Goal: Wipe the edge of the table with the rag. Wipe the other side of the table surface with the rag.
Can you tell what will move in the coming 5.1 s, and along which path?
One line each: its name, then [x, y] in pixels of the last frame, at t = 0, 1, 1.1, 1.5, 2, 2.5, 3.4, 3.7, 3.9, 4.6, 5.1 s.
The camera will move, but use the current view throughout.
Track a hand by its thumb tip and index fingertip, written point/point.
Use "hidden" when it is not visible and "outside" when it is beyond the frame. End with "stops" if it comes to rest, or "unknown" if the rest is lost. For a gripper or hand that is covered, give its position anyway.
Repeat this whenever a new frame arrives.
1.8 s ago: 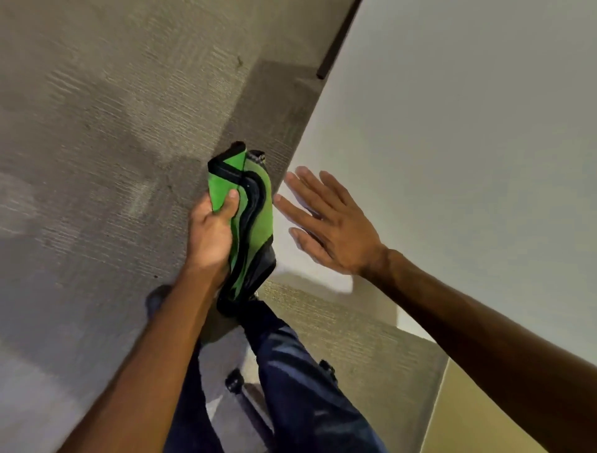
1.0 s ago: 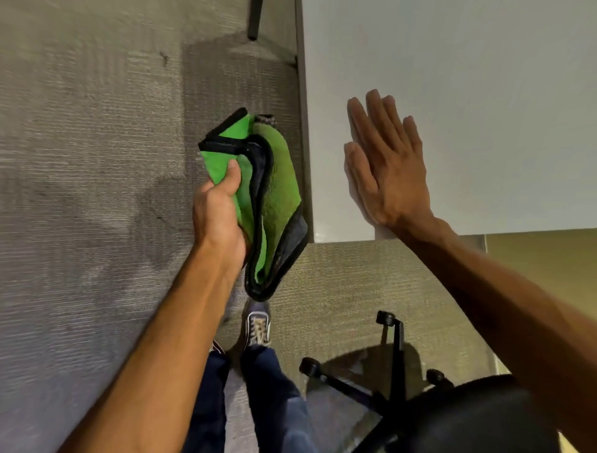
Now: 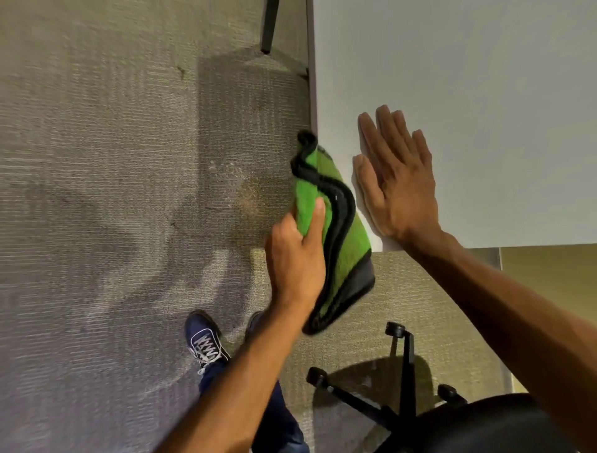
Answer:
green rag with black trim: [333, 229] [336, 199] [331, 154] [329, 78] [337, 230] [328, 68] [400, 149] [406, 151] [392, 155] [417, 264] [344, 246]
left hand: [319, 197]/[321, 228] [325, 170]/[318, 181] [321, 124]/[316, 135] [315, 46]/[315, 64] [326, 215]/[313, 208] [321, 33]/[316, 45] [434, 201]/[417, 133] [376, 132]/[388, 113] [333, 91]/[358, 79] [415, 162]/[438, 152] [346, 203]/[424, 190]
right hand: [367, 155]/[372, 113] [373, 154]/[374, 113] [374, 154]/[374, 113] [376, 156]/[377, 115] [373, 156]/[375, 115] [375, 156]/[376, 115] [524, 175]/[527, 141] [368, 155]/[400, 114] [332, 167]/[372, 123] [412, 262]/[429, 262] [361, 255]/[365, 264]

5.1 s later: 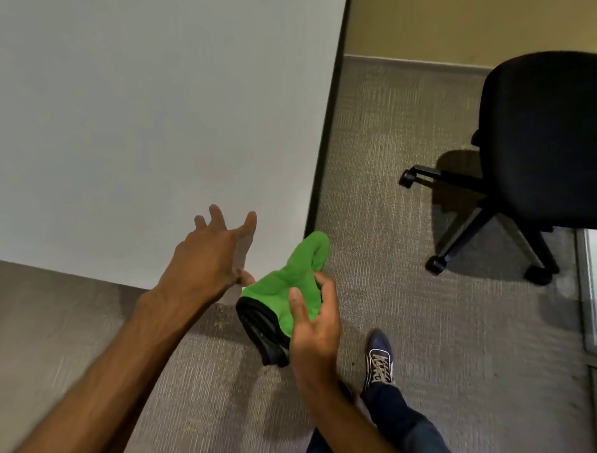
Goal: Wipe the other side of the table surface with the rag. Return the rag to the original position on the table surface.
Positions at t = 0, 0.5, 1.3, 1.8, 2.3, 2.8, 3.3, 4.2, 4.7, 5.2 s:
green rag with black trim: [285, 297] [306, 176] [264, 227] [236, 238] [250, 157] [264, 185] [248, 234] [214, 283] [236, 260] [248, 263]
left hand: [251, 279]/[253, 208] [240, 271]/[251, 205] [182, 280]/[159, 247] [165, 255]/[144, 223] [169, 253]/[144, 222] [160, 254]/[143, 220] [133, 289]/[124, 240] [117, 273]/[118, 252] [174, 293]/[160, 282] [202, 287]/[178, 288]
right hand: [294, 288]/[307, 273] [312, 171]/[322, 162] [250, 217]/[239, 208] [200, 291]/[203, 241] [228, 184]/[226, 159] [244, 213]/[247, 186] [229, 265]/[222, 233] [227, 325]/[184, 297] [218, 287]/[222, 257] [276, 238]/[304, 220]

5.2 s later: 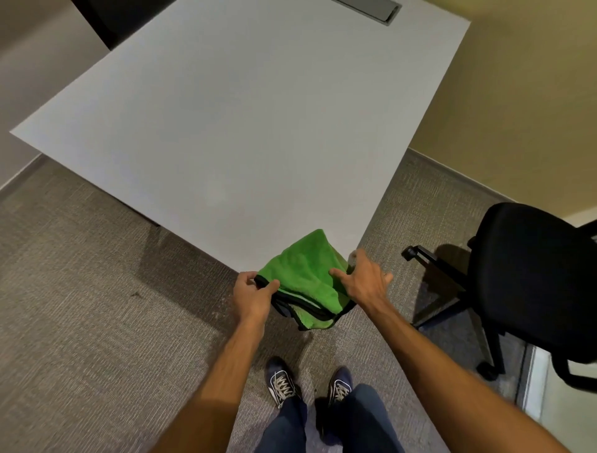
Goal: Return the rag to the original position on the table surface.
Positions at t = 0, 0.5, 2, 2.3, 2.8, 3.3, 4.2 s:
green rag with black trim: [307, 278] [356, 259] [490, 12] [470, 3] [443, 6] [432, 18] [435, 9]
left hand: [277, 282]/[261, 277] [325, 260]/[316, 259] [457, 10]/[446, 6] [446, 4]/[435, 4] [428, 6]/[411, 10] [441, 25]/[436, 35] [459, 19]/[438, 17]
right hand: [328, 269]/[348, 264] [380, 256]/[394, 260] [516, 4]/[520, 6] outside outside [450, 9]/[443, 8] [455, 16]/[442, 17]

